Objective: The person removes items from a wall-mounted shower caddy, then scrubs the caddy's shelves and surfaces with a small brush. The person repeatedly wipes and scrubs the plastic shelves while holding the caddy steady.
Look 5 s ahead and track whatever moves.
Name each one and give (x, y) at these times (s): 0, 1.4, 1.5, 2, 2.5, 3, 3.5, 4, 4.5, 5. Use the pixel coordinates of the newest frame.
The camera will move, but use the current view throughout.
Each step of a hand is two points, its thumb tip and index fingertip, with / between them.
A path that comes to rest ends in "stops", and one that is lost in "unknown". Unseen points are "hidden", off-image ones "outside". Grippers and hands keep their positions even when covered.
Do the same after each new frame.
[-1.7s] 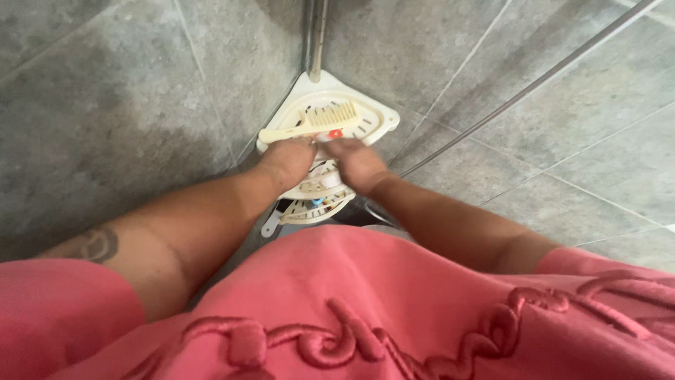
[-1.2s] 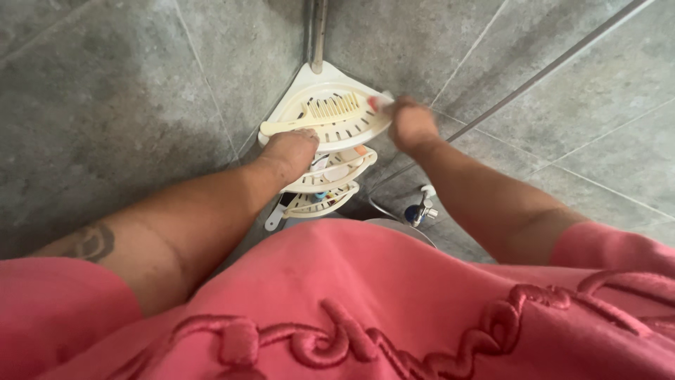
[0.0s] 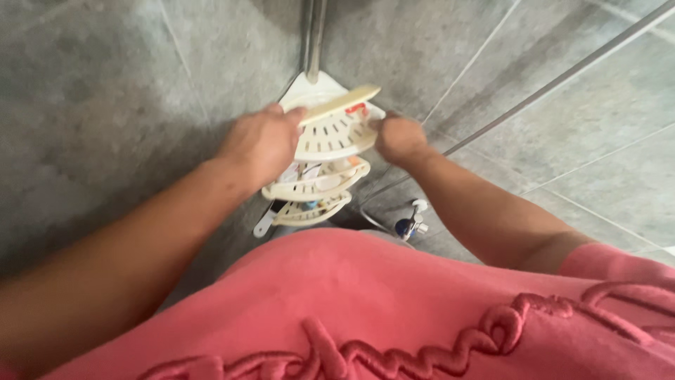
small white scrubber with red loop: (372, 115) (376, 106) (373, 98) (342, 120) (330, 141) (323, 149) (365, 139) (338, 150) (352, 149) (367, 115)
left hand: (297, 129)/(304, 110) (304, 90)/(309, 61) (302, 83)/(307, 57) (327, 96)/(334, 86) (295, 189)/(305, 156) (296, 189)/(305, 156) (300, 183)/(310, 152) (301, 186)/(310, 154) (301, 162)/(297, 165) (295, 161)/(300, 159)
right hand: (384, 133)/(372, 126) (386, 120)/(374, 112) (385, 111)/(370, 103) (346, 137)/(341, 125) (348, 161)/(332, 141) (338, 174)/(325, 149) (371, 159)/(360, 141) (351, 161)/(344, 153) (357, 162)/(349, 150) (373, 121)/(367, 113)

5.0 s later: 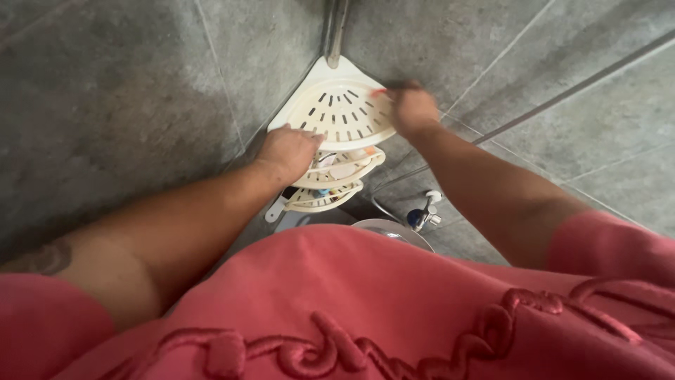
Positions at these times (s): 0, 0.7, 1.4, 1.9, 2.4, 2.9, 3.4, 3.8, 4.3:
small white scrubber with red loop: (389, 95) (354, 66) (356, 43) (338, 48) (320, 53) (316, 68) (299, 86) (284, 119) (339, 116)
left hand: (314, 141)/(318, 140) (311, 140)/(316, 139) (310, 141)/(316, 137) (311, 142)/(316, 139) (307, 142)/(314, 132) (308, 142)/(314, 133) (321, 184)/(330, 152) (326, 185)/(330, 159) (315, 189)/(311, 175)
right hand: (395, 102)/(389, 93) (359, 66)/(353, 59) (357, 75)/(348, 64) (355, 69)/(349, 60) (328, 84)/(311, 58) (333, 94)/(311, 66) (312, 119)/(290, 100) (297, 144)/(274, 138) (348, 137)/(323, 120)

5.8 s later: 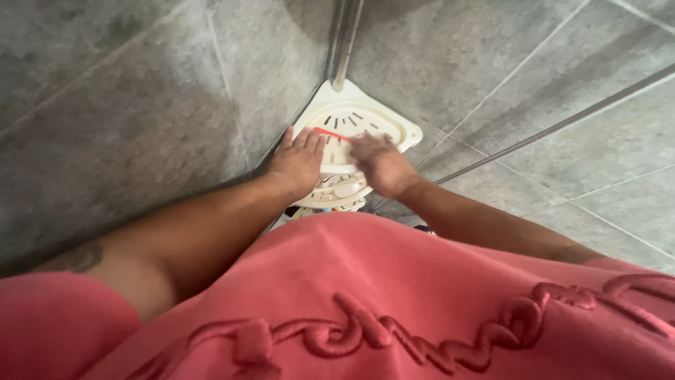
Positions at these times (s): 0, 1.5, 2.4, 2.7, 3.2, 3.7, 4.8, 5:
small white scrubber with red loop: (364, 141) (355, 110) (360, 144) (379, 144) (383, 121) (366, 112) (413, 137) (420, 130)
left hand: (311, 162)/(320, 136) (331, 171)/(330, 170) (330, 176)/(323, 170) (329, 175)/(323, 168) (330, 177)/(322, 170) (332, 175)/(322, 171) (332, 176)/(322, 171) (326, 166)/(329, 167)
right hand: (353, 159)/(347, 148) (358, 124)/(347, 118) (374, 165)/(354, 156) (401, 163)/(375, 147) (391, 139)/(380, 128) (375, 124)/(368, 112) (422, 166)/(414, 134) (422, 154)/(414, 132)

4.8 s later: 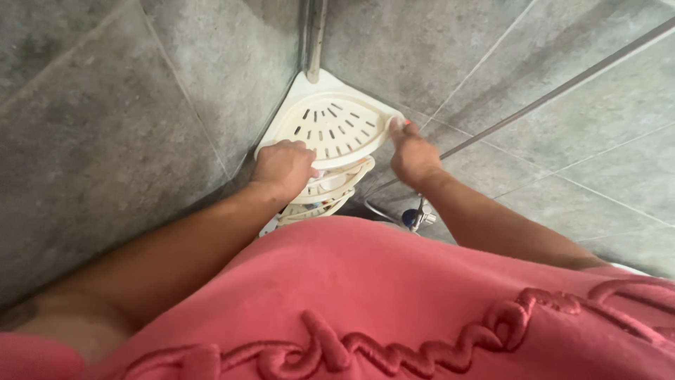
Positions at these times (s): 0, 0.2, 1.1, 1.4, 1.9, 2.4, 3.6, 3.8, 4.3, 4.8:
small white scrubber with red loop: (397, 126) (404, 118) (362, 89) (352, 85) (336, 85) (363, 109) (333, 113) (282, 125) (260, 130) (262, 148)
left hand: (316, 173)/(306, 168) (310, 163)/(312, 164) (305, 164)/(307, 164) (303, 162)/(307, 164) (300, 165)/(304, 167) (304, 161)/(307, 153) (311, 171)/(314, 172) (312, 171)/(315, 167) (322, 201)/(334, 177) (321, 197)/(329, 175)
right hand: (407, 155)/(398, 123) (407, 142)/(397, 120) (369, 99)/(364, 94) (362, 102)/(351, 90) (345, 100)/(337, 82) (367, 129)/(360, 117) (334, 122)/(335, 119) (301, 139)/(277, 135) (282, 133)/(259, 140) (284, 143)/(258, 140)

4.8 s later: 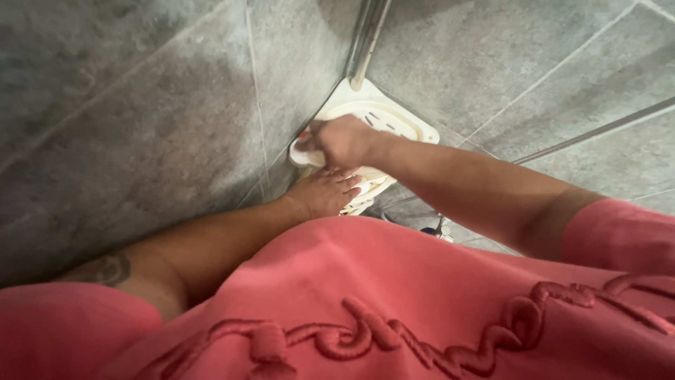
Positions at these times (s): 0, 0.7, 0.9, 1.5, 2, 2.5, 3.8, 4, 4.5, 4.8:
small white scrubber with red loop: (304, 151) (329, 115) (344, 106) (309, 164) (349, 155) (359, 156) (374, 157) (399, 154) (411, 138) (408, 139)
left hand: (350, 207)/(360, 186) (350, 206)/(354, 196) (346, 209)/(346, 200) (349, 214)/(358, 202) (345, 216)/(349, 202) (342, 220)/(341, 206) (342, 218)/(334, 211) (345, 218)/(337, 212) (342, 189)/(355, 178) (339, 183)/(350, 168)
right hand: (325, 150)/(301, 143) (344, 133)/(316, 122) (357, 127)/(338, 109) (331, 177)/(305, 168) (360, 166)/(339, 163) (376, 158)/(350, 161) (387, 161)/(370, 162) (409, 155)/(395, 159) (427, 147)/(408, 148) (417, 156)/(405, 154)

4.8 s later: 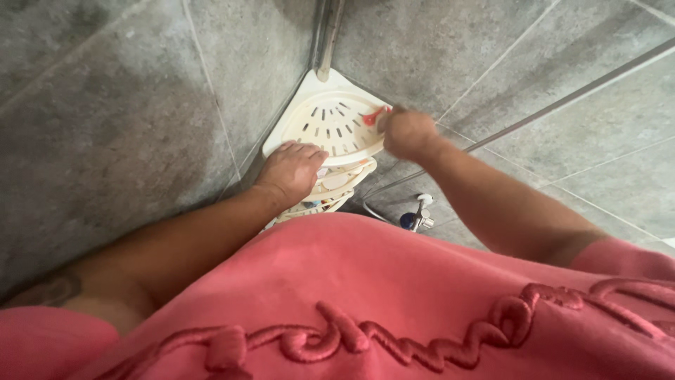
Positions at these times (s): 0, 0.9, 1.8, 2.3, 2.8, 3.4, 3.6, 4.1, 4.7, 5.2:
small white scrubber with red loop: (381, 120) (344, 129) (304, 115) (334, 97) (339, 96) (347, 142) (363, 137) (393, 116) (356, 97) (389, 98)
left hand: (314, 172)/(324, 156) (309, 166)/(322, 146) (305, 160)/(320, 140) (306, 158)/(320, 142) (306, 158)/(319, 142) (318, 170)/(316, 143) (317, 167)/(318, 143) (318, 165)/(319, 148) (302, 167)/(318, 130) (307, 166)/(320, 127)
right hand: (391, 138)/(380, 136) (358, 145)/(344, 137) (325, 131)/(302, 121) (347, 120)/(336, 110) (352, 110)/(342, 106) (344, 167)/(345, 144) (351, 167)/(359, 141) (384, 133)/(384, 130) (359, 111)/(356, 104) (390, 115)/(391, 106)

